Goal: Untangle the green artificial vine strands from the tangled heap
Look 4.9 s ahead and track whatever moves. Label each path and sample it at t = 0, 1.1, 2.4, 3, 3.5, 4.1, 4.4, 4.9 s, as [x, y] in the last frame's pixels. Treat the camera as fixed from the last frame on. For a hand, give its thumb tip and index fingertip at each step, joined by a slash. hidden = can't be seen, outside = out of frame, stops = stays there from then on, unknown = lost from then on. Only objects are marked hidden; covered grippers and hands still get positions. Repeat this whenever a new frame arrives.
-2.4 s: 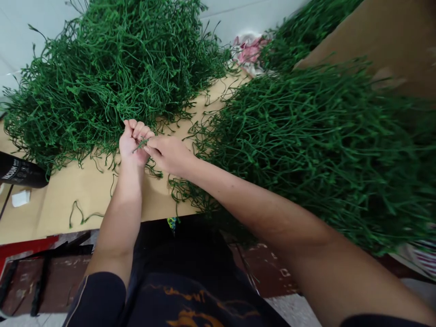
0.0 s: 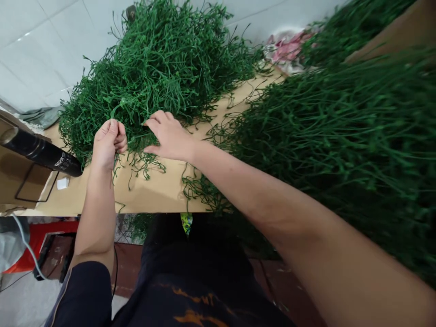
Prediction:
short green vine strand: [117, 156] [103, 178] hidden hidden hidden hidden hidden hidden
small tangle of green vine strands: hidden hidden hidden hidden [173, 152] [171, 145] [175, 150] [189, 136]
left hand: [118, 115]/[121, 135] [103, 165]/[109, 174] [101, 244]/[101, 252] [92, 215]/[97, 215] [167, 155]/[168, 154] [169, 147]/[173, 148] [173, 158]/[176, 158] [189, 122]/[187, 133]
right hand: [146, 149]/[146, 128] [168, 127]/[166, 128] [184, 94]/[179, 103] [174, 103]/[177, 117] [244, 104]/[250, 90] [177, 136]/[178, 137] [178, 142]/[183, 144] [195, 137]/[194, 138]

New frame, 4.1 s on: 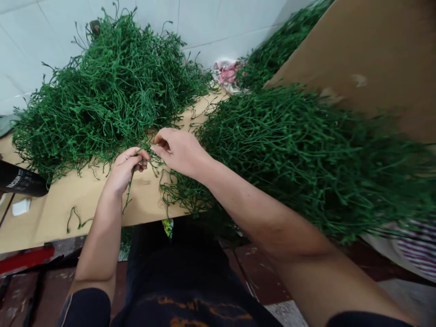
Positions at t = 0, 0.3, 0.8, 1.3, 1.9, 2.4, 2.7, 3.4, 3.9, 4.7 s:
small tangle of green vine strands: [147, 156] [151, 161] [163, 147] [163, 158] [161, 158] [160, 157] [166, 154] [165, 159] [166, 158] [158, 157]
left hand: [145, 159]/[149, 160] [150, 168]/[153, 169] [161, 134]/[161, 144] [160, 144]/[162, 149] [157, 142]/[160, 149] [158, 139]/[162, 147] [166, 142]/[168, 148] [163, 145]/[164, 149] [164, 143]/[165, 147] [152, 143]/[154, 147]
right hand: [152, 148]/[153, 148] [154, 154]/[158, 155] [168, 148]/[167, 149] [167, 161]/[165, 163] [172, 165]/[169, 169] [233, 133]/[238, 132] [180, 149]/[186, 146] [168, 163]/[169, 165] [181, 157]/[183, 162] [185, 175]/[191, 187]

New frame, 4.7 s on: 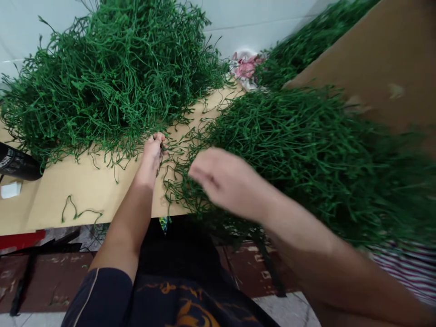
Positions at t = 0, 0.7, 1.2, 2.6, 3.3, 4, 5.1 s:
small tangle of green vine strands: [163, 150] [170, 150] [168, 149] [168, 148] [162, 146] [164, 148] [184, 140]
left hand: [159, 134]/[161, 139] [168, 134]/[168, 140] [162, 134]/[165, 138] [162, 119]/[172, 137] [150, 124]/[161, 136] [149, 118]/[161, 135] [181, 139]/[183, 136]
right hand: [198, 174]/[202, 187] [178, 149]/[179, 150] [175, 155]/[176, 162] [180, 155]/[183, 156] [212, 133]/[211, 138] [182, 149]/[180, 154] [194, 138]/[193, 149]

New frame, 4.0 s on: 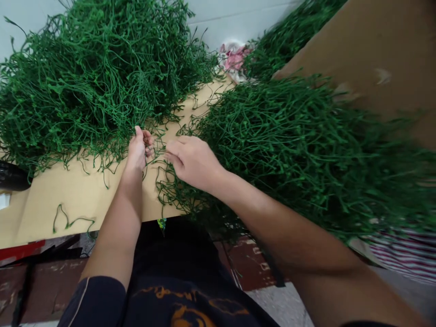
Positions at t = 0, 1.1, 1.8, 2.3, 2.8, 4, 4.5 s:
small tangle of green vine strands: [154, 150] [174, 141] [150, 141] [164, 141] [149, 142] [157, 145] [167, 145]
left hand: [137, 120]/[150, 136] [171, 139]/[173, 136] [139, 127]/[143, 137] [167, 132]/[163, 145] [146, 131]/[147, 140] [156, 130]/[155, 137] [171, 133]/[170, 141]
right hand: [171, 150]/[170, 155] [184, 138]/[184, 148] [196, 144]/[202, 164] [168, 142]/[173, 138] [173, 149]/[188, 158] [174, 139]/[175, 142] [167, 151]/[170, 158]

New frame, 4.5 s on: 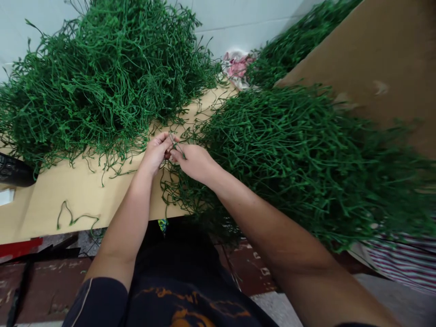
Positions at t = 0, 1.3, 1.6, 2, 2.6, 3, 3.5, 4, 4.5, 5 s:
bent green vine strand: [71, 216] [71, 216] [71, 216] [73, 230] [55, 222] [32, 216] [48, 294] hidden hidden hidden
small tangle of green vine strands: [173, 145] [45, 172] hidden hidden hidden hidden hidden hidden hidden hidden
left hand: [177, 134]/[176, 141] [19, 141]/[8, 149] [9, 182]/[26, 189] [75, 220]/[74, 214] [53, 208]/[57, 206] [16, 206]/[22, 208] [16, 276]/[38, 266] unknown
right hand: [173, 152]/[175, 159] [171, 185]/[166, 177] [161, 192]/[159, 186] [112, 186]/[102, 171] [125, 179]/[123, 174] [113, 188]/[108, 176] [93, 213]/[92, 201] [149, 178]/[149, 163] [148, 160]/[139, 154] [182, 101]/[175, 105]

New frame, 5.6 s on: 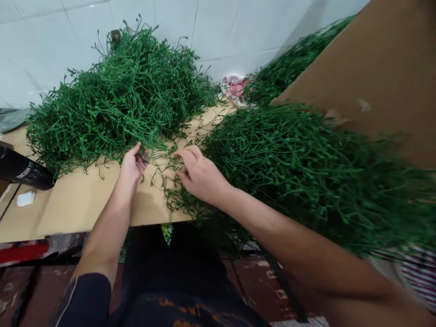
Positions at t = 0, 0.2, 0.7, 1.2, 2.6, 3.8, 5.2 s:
clump of green vine strands: [147, 153] [146, 156] [153, 160] [155, 163] [159, 163] [157, 169] [158, 164]
left hand: [139, 143]/[140, 146] [138, 142]/[140, 145] [147, 145]/[154, 148] [153, 152]/[156, 153] [154, 152]/[166, 150] [154, 152]/[158, 155] [151, 150]/[163, 149]
right hand: [178, 173]/[172, 161] [175, 173]/[174, 165] [158, 165]/[159, 167] [160, 169]/[158, 166] [165, 170]/[171, 163] [164, 187]/[169, 196] [165, 168]/[165, 168]

